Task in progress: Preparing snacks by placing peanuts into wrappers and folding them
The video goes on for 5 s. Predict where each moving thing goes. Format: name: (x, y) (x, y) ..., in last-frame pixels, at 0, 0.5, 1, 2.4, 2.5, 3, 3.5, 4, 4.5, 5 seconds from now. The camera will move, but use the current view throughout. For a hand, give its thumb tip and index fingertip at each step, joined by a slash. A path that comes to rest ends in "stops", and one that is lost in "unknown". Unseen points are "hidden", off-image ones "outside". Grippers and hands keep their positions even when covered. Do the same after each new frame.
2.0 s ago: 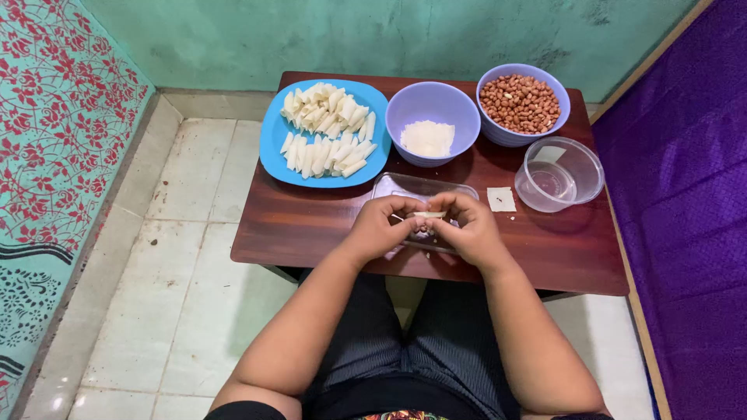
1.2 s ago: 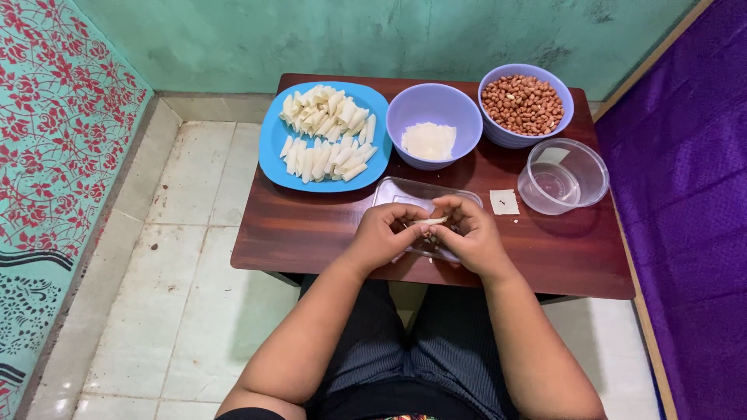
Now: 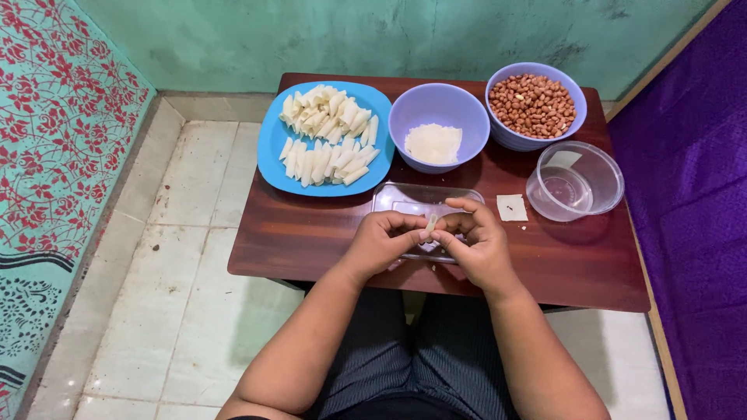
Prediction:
white pastry wrapper with peanut filling: (431, 225) (429, 225) (432, 223) (435, 223) (436, 224) (436, 222) (406, 218) (297, 171) (307, 161) (309, 161)
left hand: (427, 234)/(429, 221) (428, 236)/(428, 222) (430, 233)/(427, 224) (433, 238)/(430, 226) (434, 237)/(431, 225) (432, 236)/(431, 225) (400, 231)/(399, 222) (295, 179)/(293, 176) (314, 173)/(309, 173) (312, 175)/(309, 177)
right hand: (433, 237)/(448, 198) (433, 237)/(445, 200) (434, 236)/(449, 199) (435, 235)/(452, 196) (435, 235)/(451, 196) (438, 234)/(453, 194) (440, 236)/(446, 203) (438, 241)/(442, 208) (437, 243)/(440, 213) (436, 246)/(439, 214)

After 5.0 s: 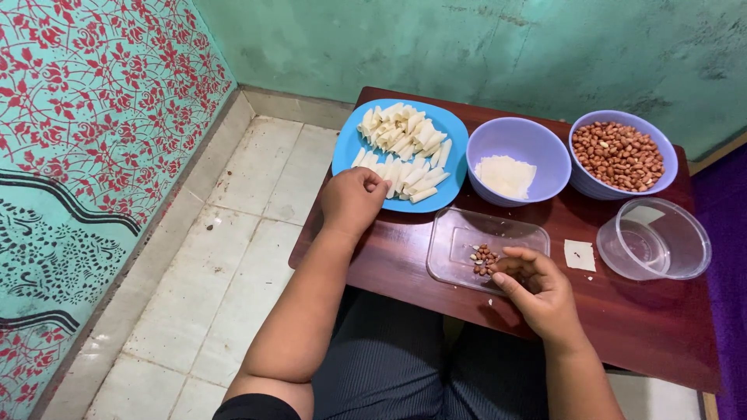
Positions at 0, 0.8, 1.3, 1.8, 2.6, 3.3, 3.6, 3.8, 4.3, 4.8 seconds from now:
white pastry wrapper with peanut filling: (384, 174) (377, 183) (378, 181) (439, 217) (487, 256) (503, 262) (510, 266) (504, 268) (512, 258) (517, 253)
left hand: (385, 187)/(381, 189) (386, 186)/(373, 178) (383, 191)/(376, 189) (433, 229)/(429, 223) (417, 254)/(420, 236) (493, 265)/(491, 252) (507, 271)/(505, 260) (501, 263)/(496, 248) stops
right hand: (499, 280)/(506, 247) (497, 278)/(504, 247) (497, 279)/(504, 248) (495, 279)/(500, 252) (497, 268)/(499, 262) (514, 265)/(520, 250) (516, 265)/(526, 242) (511, 269)/(523, 242) (508, 270)/(523, 255) (511, 269)/(512, 257)

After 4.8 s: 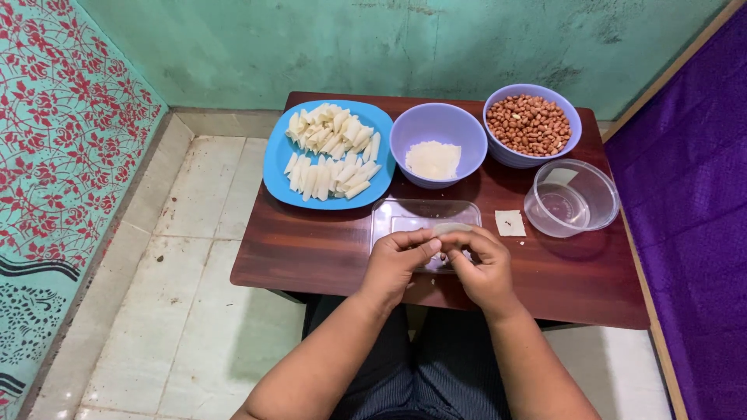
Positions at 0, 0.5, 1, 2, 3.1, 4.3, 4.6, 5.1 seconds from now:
white pastry wrapper with peanut filling: (447, 231) (442, 228) (442, 231) (439, 228) (425, 226) (430, 235) stops
left hand: (439, 243)/(435, 230) (438, 246)/(432, 238) (442, 249)/(439, 238) (437, 243)/(433, 236) (426, 251)/(425, 243) stops
right hand: (444, 247)/(441, 236) (433, 254)/(436, 238) (435, 250)/(433, 241) (432, 253)/(435, 242) (426, 256)/(429, 242) (431, 250)/(432, 246) stops

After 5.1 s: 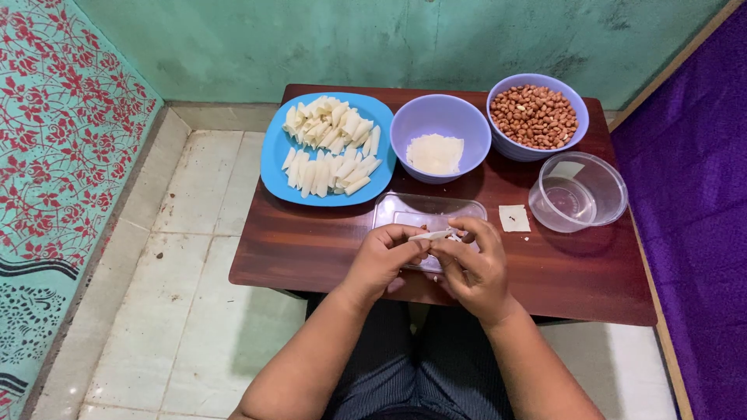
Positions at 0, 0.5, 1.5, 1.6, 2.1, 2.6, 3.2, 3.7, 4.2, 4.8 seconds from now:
white pastry wrapper with peanut filling: (432, 236) (434, 241) (434, 244) (434, 243) (431, 241) (438, 244) (430, 246) (423, 247) (391, 225) (270, 160)
left hand: (426, 245)/(427, 237) (428, 245)/(432, 234) (437, 266)/(438, 248) (435, 264)/(438, 248) (428, 254)/(432, 246) (428, 246)/(432, 237) (427, 253)/(429, 242) (423, 254)/(429, 242) (389, 237)/(391, 227) (274, 175)/(274, 171)
right hand: (435, 248)/(433, 246) (434, 248)/(442, 249) (440, 249)/(449, 241) (440, 249)/(450, 240) (436, 252)/(437, 246) (434, 250)/(441, 242) (436, 247)/(436, 244) (432, 254)/(431, 245) (409, 239)/(407, 217) (410, 237)/(410, 219)

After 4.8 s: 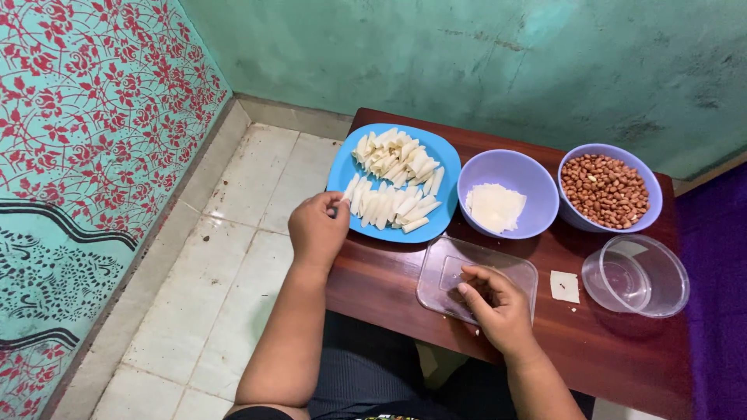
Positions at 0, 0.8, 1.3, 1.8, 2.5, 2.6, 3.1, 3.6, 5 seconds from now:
square white pastry wrapper: hidden hidden hidden hidden hidden hidden hidden (503, 206) (477, 281)
left hand: (342, 203)/(342, 197) (342, 193)/(346, 198) (341, 193)/(345, 197) (410, 223)/(412, 217) (434, 246)/(442, 243) (433, 246)/(441, 244) (433, 246)/(441, 244) (437, 248)/(446, 245) (468, 262)/(463, 276)
right hand: (462, 287)/(464, 270) (458, 290)/(460, 273) (458, 290)/(460, 273) (486, 286)/(487, 273) (519, 222)/(519, 216) (512, 214)/(510, 207) (497, 220)/(493, 211) (519, 212)/(514, 194) (469, 294)/(473, 296)

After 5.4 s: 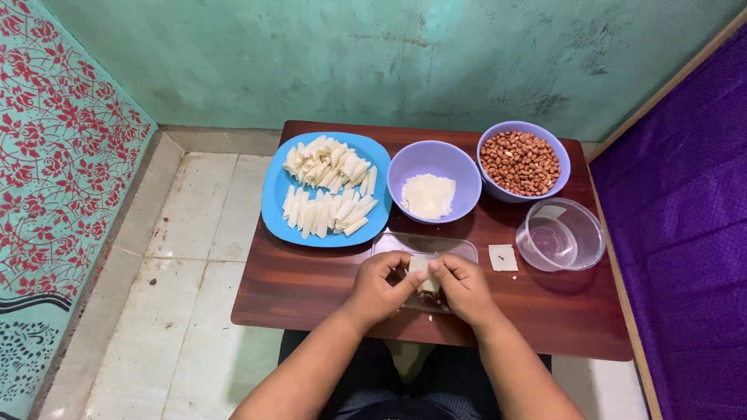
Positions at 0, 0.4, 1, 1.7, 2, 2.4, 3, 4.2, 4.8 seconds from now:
left hand: (429, 274)/(419, 270) (402, 251)/(407, 267) (420, 263)/(418, 266) (411, 258)/(415, 263) (409, 253)/(413, 264) (414, 261)/(415, 269) (415, 263)/(412, 279) (408, 258)/(410, 276) (406, 256)/(408, 280)
right hand: (432, 261)/(429, 280) (423, 267)/(423, 281) (423, 270)/(425, 279) (416, 271)/(423, 277) (430, 263)/(427, 279) (415, 275)/(421, 275) (417, 275)/(425, 281) (421, 277)/(421, 287) (431, 268)/(427, 275)

